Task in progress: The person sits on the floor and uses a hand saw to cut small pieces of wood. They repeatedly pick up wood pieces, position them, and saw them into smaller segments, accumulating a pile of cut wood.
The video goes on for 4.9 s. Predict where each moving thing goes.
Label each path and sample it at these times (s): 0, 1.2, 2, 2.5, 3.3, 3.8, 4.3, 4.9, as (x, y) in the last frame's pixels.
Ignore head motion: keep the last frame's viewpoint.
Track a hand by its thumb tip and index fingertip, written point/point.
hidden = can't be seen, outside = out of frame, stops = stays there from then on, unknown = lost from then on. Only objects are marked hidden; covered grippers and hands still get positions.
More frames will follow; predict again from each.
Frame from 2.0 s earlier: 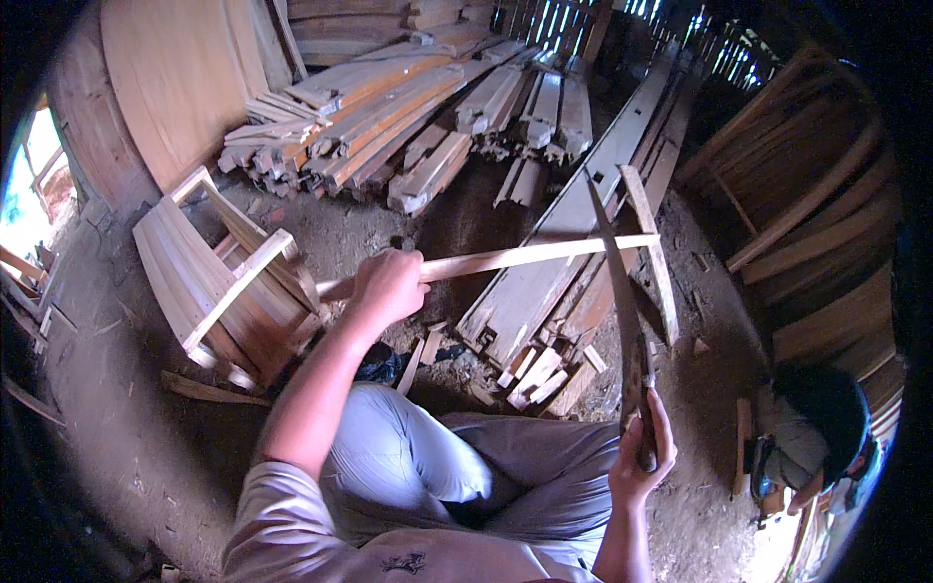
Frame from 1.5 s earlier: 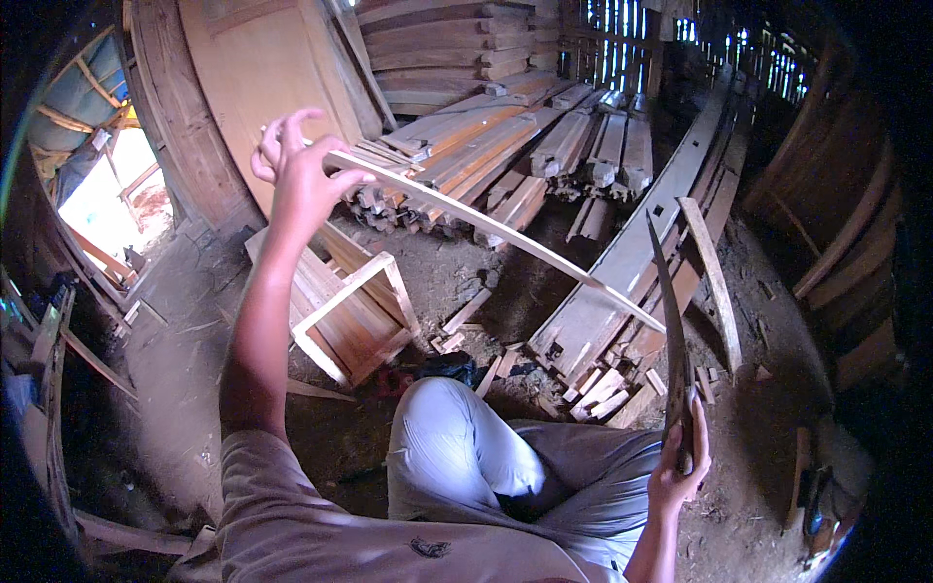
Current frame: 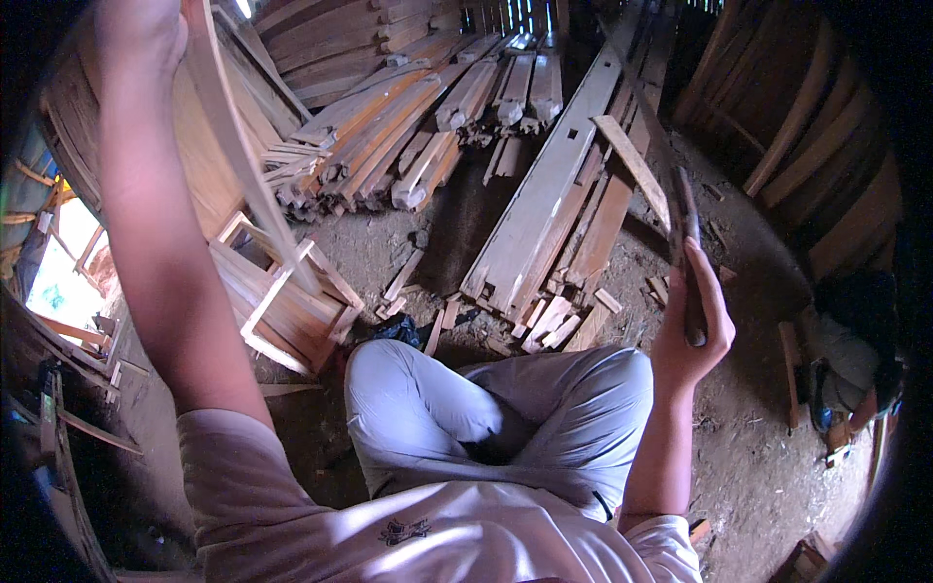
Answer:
hand saw with wooden handle: (671, 172) (531, 282) (502, 273) (480, 257) (478, 257) (514, 284) (489, 265) (513, 285)
right hand: (676, 272)/(690, 242) (577, 330)/(588, 313) (528, 308)/(528, 285) (515, 281)/(513, 262) (512, 284)/(508, 262) (542, 311)/(539, 286) (526, 298)/(523, 274) (547, 320)/(547, 296)

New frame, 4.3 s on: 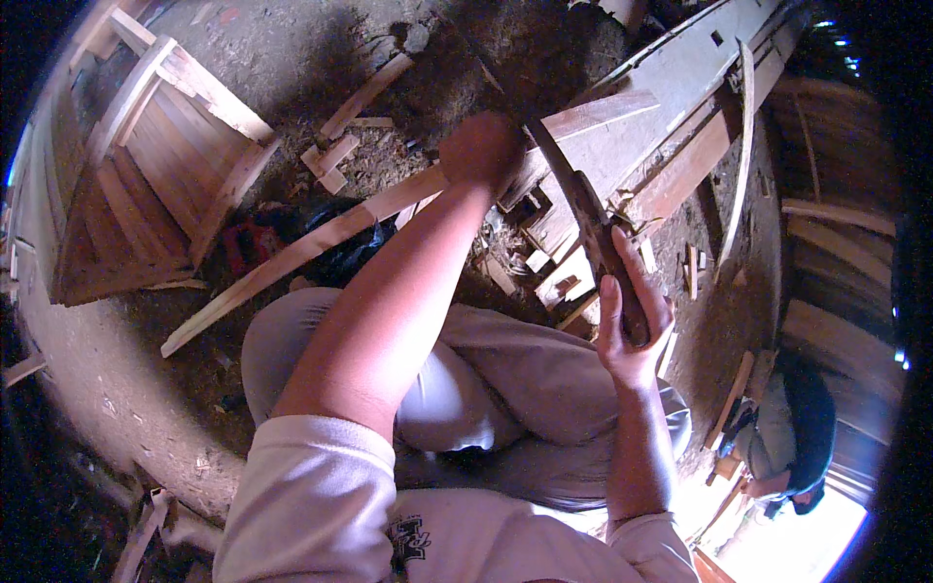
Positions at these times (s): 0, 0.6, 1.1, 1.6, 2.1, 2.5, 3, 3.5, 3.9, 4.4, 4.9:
hand saw with wooden handle: (563, 169) (590, 229) (560, 161) (590, 229) (589, 233) (611, 238) (588, 188) (560, 164) (599, 257) (603, 268) (575, 187)
long thin wooden strip: (408, 191) (410, 191) (408, 192) (410, 191) (387, 194) (399, 175) (381, 187) (382, 199) (389, 200) (393, 199) (397, 198)
left hand: (505, 133)/(497, 139) (505, 136)/(499, 141) (510, 137)/(502, 141) (504, 135)/(497, 138) (493, 135)/(483, 135) (498, 132)/(491, 118) (496, 138)/(481, 126) (498, 136)/(488, 139) (500, 141)/(491, 141) (502, 136)/(495, 143) (507, 136)/(500, 143)
right hand: (611, 280)/(625, 234) (627, 337)/(643, 295) (615, 279)/(630, 234) (616, 323)/(630, 279) (615, 355)/(637, 304) (619, 358)/(650, 306) (600, 314)/(625, 260) (588, 293)/(599, 244) (630, 368)/(644, 324) (640, 384)/(658, 338) (604, 288)/(616, 242)

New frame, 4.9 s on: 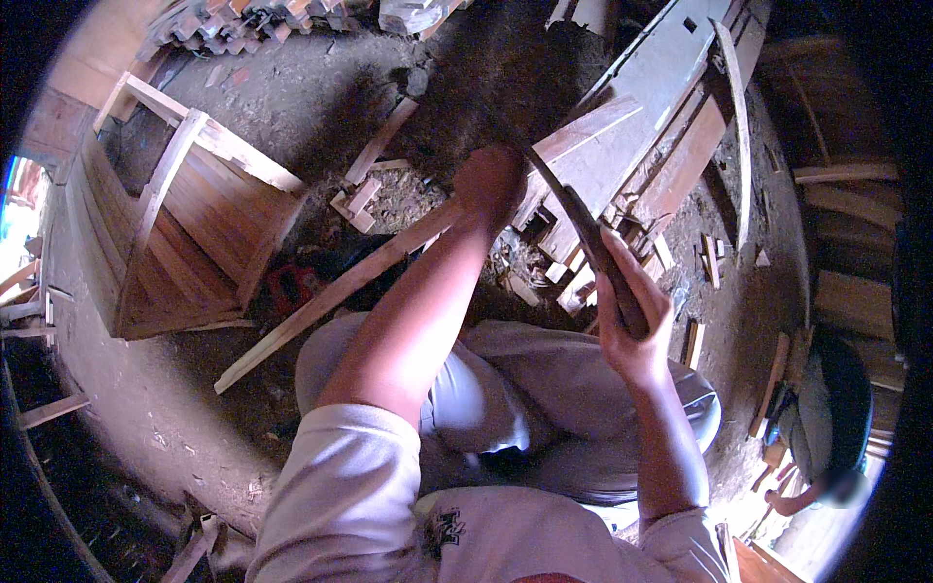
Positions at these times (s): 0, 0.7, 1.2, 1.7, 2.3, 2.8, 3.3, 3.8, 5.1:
hand saw with wooden handle: (567, 203) (569, 216) (548, 176) (601, 259) (574, 210) (561, 191) (601, 244) (607, 268) (564, 191)
right hand: (607, 288)/(611, 245) (610, 291)/(616, 245) (592, 254)/(605, 219) (638, 347)/(647, 359) (607, 293)/(617, 314) (591, 261)/(601, 278) (641, 337)/(647, 344) (644, 362)/(652, 374) (604, 271)/(618, 292)

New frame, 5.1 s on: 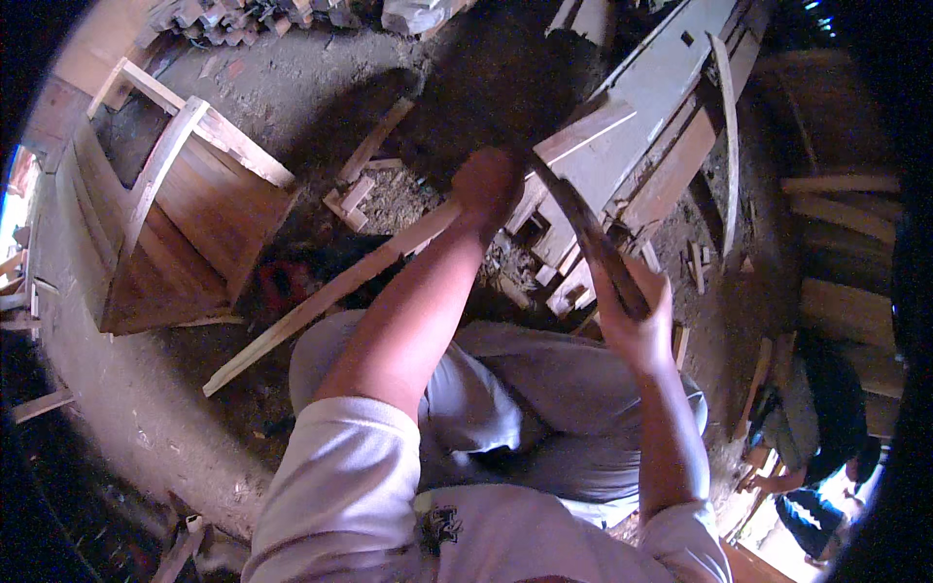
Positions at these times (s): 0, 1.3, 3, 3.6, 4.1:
hand saw with wooden handle: (561, 194) (580, 229) (579, 250) (595, 272) (600, 285)
right hand: (599, 273)/(611, 294) (622, 319)/(634, 336) (608, 342)/(621, 357) (638, 384)/(644, 391) (643, 403)/(647, 405)

